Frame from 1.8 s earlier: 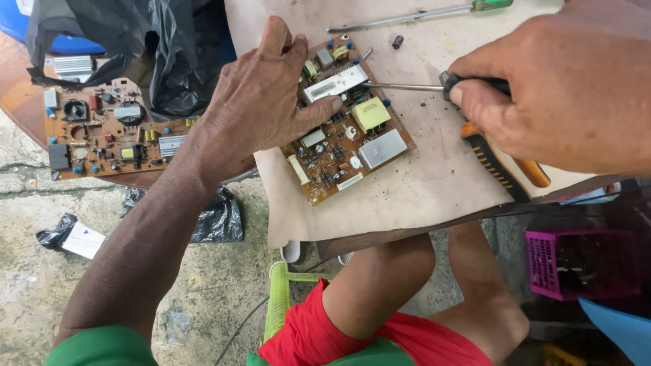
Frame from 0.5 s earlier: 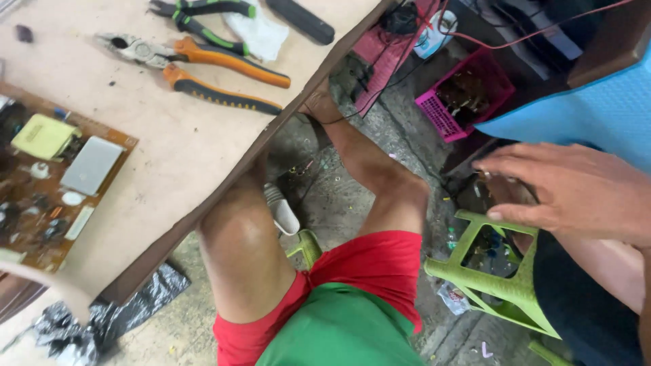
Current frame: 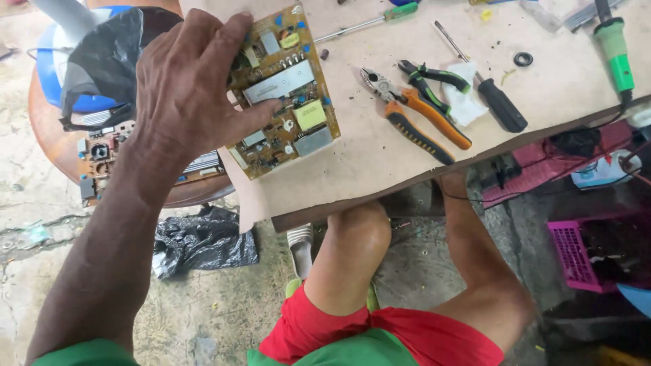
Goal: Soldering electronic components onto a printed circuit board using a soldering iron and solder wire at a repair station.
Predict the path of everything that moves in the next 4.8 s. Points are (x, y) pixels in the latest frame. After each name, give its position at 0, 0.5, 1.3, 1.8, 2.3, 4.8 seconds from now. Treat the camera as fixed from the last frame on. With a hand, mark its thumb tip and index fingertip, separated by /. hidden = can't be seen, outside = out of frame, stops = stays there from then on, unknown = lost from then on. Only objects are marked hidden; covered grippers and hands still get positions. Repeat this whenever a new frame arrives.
green and brown circuit board: (277, 94) (304, 82) (304, 162) stops
length of solder wire: hidden (603, 245) (443, 227) (400, 239) (343, 220) (262, 244)
green-handled soldering iron: (612, 43) (612, 43) hidden hidden hidden (559, 258)
left hand: (281, 103)/(244, 15) (287, 69)/(293, 48) (318, 214)/(318, 211) (390, 282)/(392, 237) (328, 216)/(347, 222) (313, 179)/(309, 179)

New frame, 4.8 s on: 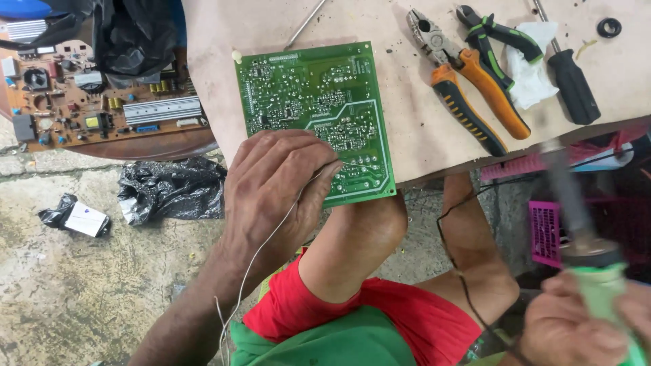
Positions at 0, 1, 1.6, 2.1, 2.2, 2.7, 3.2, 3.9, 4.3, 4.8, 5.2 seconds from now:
length of solder wire: (267, 242) (423, 249) (437, 237) (434, 235) (435, 232) (431, 231) (436, 227) (437, 228) (435, 229) (436, 230) (426, 233)
green-handled soldering iron: (595, 269) (463, 266) (464, 269) (465, 259) stops
left hand: (340, 159)/(334, 158) (324, 150)/(335, 169) (331, 146)/(334, 168) (320, 153)/(331, 169) (317, 153)/(332, 168) (316, 151)/(333, 166) (323, 146)/(332, 167) (323, 144)/(335, 162) (331, 136)/(337, 162) stops
right hand: (606, 314)/(566, 282) (480, 306)/(487, 278) (500, 303)/(487, 278) (493, 307)/(490, 267) (491, 297)/(490, 263) (489, 291)/(490, 261) (495, 285)/(494, 258) (492, 285)/(494, 258) (492, 285)/(497, 261) (487, 287)/(491, 259) (489, 290)/(495, 266)

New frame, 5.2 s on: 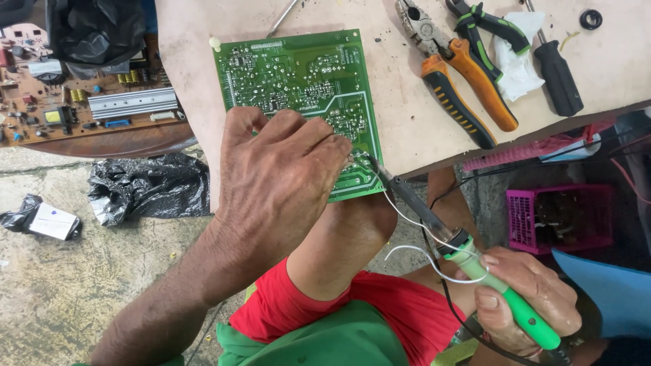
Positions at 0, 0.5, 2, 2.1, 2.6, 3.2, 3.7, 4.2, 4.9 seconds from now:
length of solder wire: (425, 230) (418, 235) (429, 235) (432, 235) (439, 232) (439, 234) (434, 234) (419, 231) (414, 211)
green-handled soldering iron: (461, 250) (460, 253) (435, 264) (434, 264) (434, 265) (437, 266) (440, 264) (444, 260) (421, 273)
left hand: (323, 131)/(334, 156) (324, 133)/(336, 151) (320, 137)/(330, 163) (323, 134)/(327, 166) (319, 135)/(326, 166) (318, 136)/(328, 166) (326, 130)/(330, 164) (336, 134)/(340, 150) (353, 155)/(344, 139)
right hand: (484, 283)/(488, 258) (481, 291)/(489, 268) (431, 305)/(441, 287) (432, 304)/(440, 287) (430, 301)/(443, 287) (438, 306)/(449, 288) (459, 343)/(453, 288) (443, 306)/(457, 283) (422, 315)/(430, 293)

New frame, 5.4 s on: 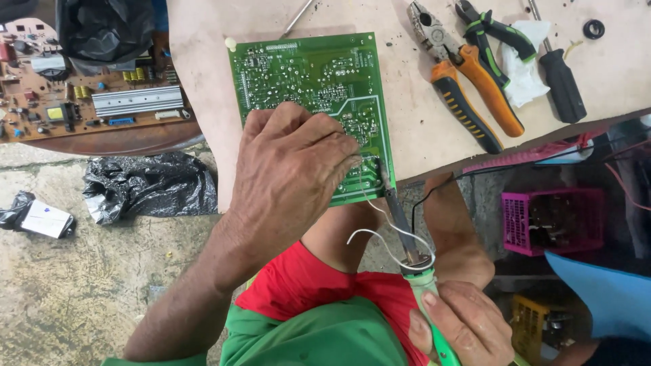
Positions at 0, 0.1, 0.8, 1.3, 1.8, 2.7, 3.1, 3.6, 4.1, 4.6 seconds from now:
length of solder wire: (402, 231) (399, 229) (406, 180) (389, 133) (418, 168) (375, 129) (356, 112) (379, 76) (433, 162) (426, 182)
green-handled soldering iron: (420, 274) (421, 274) (419, 277) (417, 276) (427, 273) (509, 296) (527, 342) (479, 304) (474, 261) (473, 259)
left hand: (359, 148)/(355, 147) (359, 148)/(355, 146) (366, 157)/(356, 146) (362, 155)/(354, 144) (367, 160)/(356, 151) (359, 148)/(345, 140) (356, 141)/(342, 145) (360, 152)/(345, 145) (364, 161)/(351, 149) (364, 162)/(352, 151)
right hand: (416, 311)/(426, 295) (418, 312)/(428, 295) (414, 314)/(422, 296) (407, 318)/(424, 295) (425, 312)/(441, 295) (533, 338)/(532, 303) outside/(543, 355) (488, 337)/(504, 315) (500, 291)/(508, 272) (497, 290)/(509, 274)

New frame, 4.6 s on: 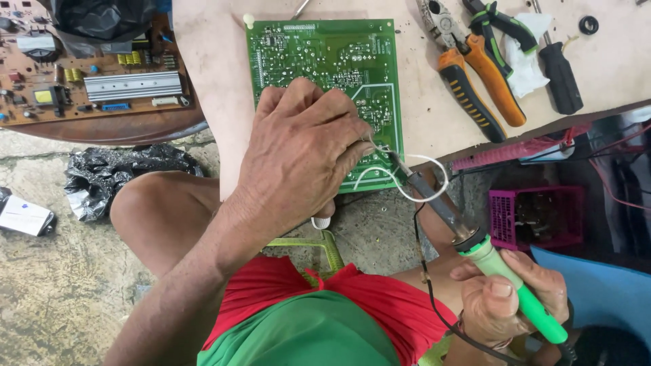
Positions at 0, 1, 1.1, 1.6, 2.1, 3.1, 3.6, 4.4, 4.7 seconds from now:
length of solder wire: (441, 168) (442, 199) (443, 199) (427, 209) (496, 78) (487, 110) (486, 108) (491, 168) (501, 167)
green-handled soldering iron: (477, 248) (484, 234) (484, 234) (483, 231) (485, 239) (480, 239) (480, 239) (474, 238) (474, 237)
left hand: (379, 148)/(366, 137) (377, 141)/(367, 139) (377, 141)/(367, 139) (375, 137)/(364, 135) (373, 142)/(361, 138) (374, 147)/(360, 137) (374, 145)/(359, 135) (368, 136)/(360, 136) (371, 138)/(362, 136)
right hand: (503, 277)/(512, 262) (529, 256)/(513, 253) (529, 256)/(512, 253) (525, 252)/(512, 254) (526, 255)/(508, 264) (522, 258)/(501, 262) (520, 256)/(502, 266) (515, 255)/(498, 253) (514, 256)/(501, 254)

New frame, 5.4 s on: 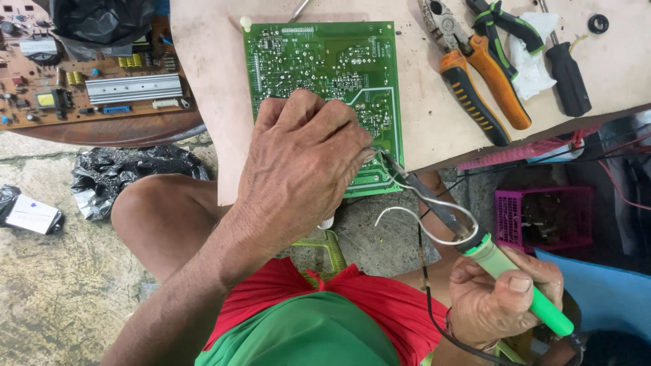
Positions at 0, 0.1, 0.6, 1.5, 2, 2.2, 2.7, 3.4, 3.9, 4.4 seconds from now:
length of solder wire: (458, 207) (464, 217) (434, 236) (435, 219) (436, 225) (448, 210) (426, 240) (405, 221) (415, 225) (415, 227)
green-handled soldering iron: (478, 247) (476, 244) (478, 240) (473, 240) (471, 240) (471, 240) (463, 243) (470, 248) (470, 240) (469, 242)
left hand: (372, 143)/(363, 137) (372, 143)/(363, 137) (367, 134)/(365, 143) (373, 156)/(366, 140) (376, 169)/(366, 142) (382, 192)/(366, 146) (373, 145)/(368, 137) stops
right hand: (516, 266)/(507, 258) (517, 265)/(507, 257) (519, 263)/(506, 251) (507, 266)/(502, 248) (503, 268)/(498, 249) (502, 268)/(495, 249) (487, 272)/(486, 248) (494, 278)/(496, 255) (501, 268)/(500, 250) (498, 269)/(496, 253)

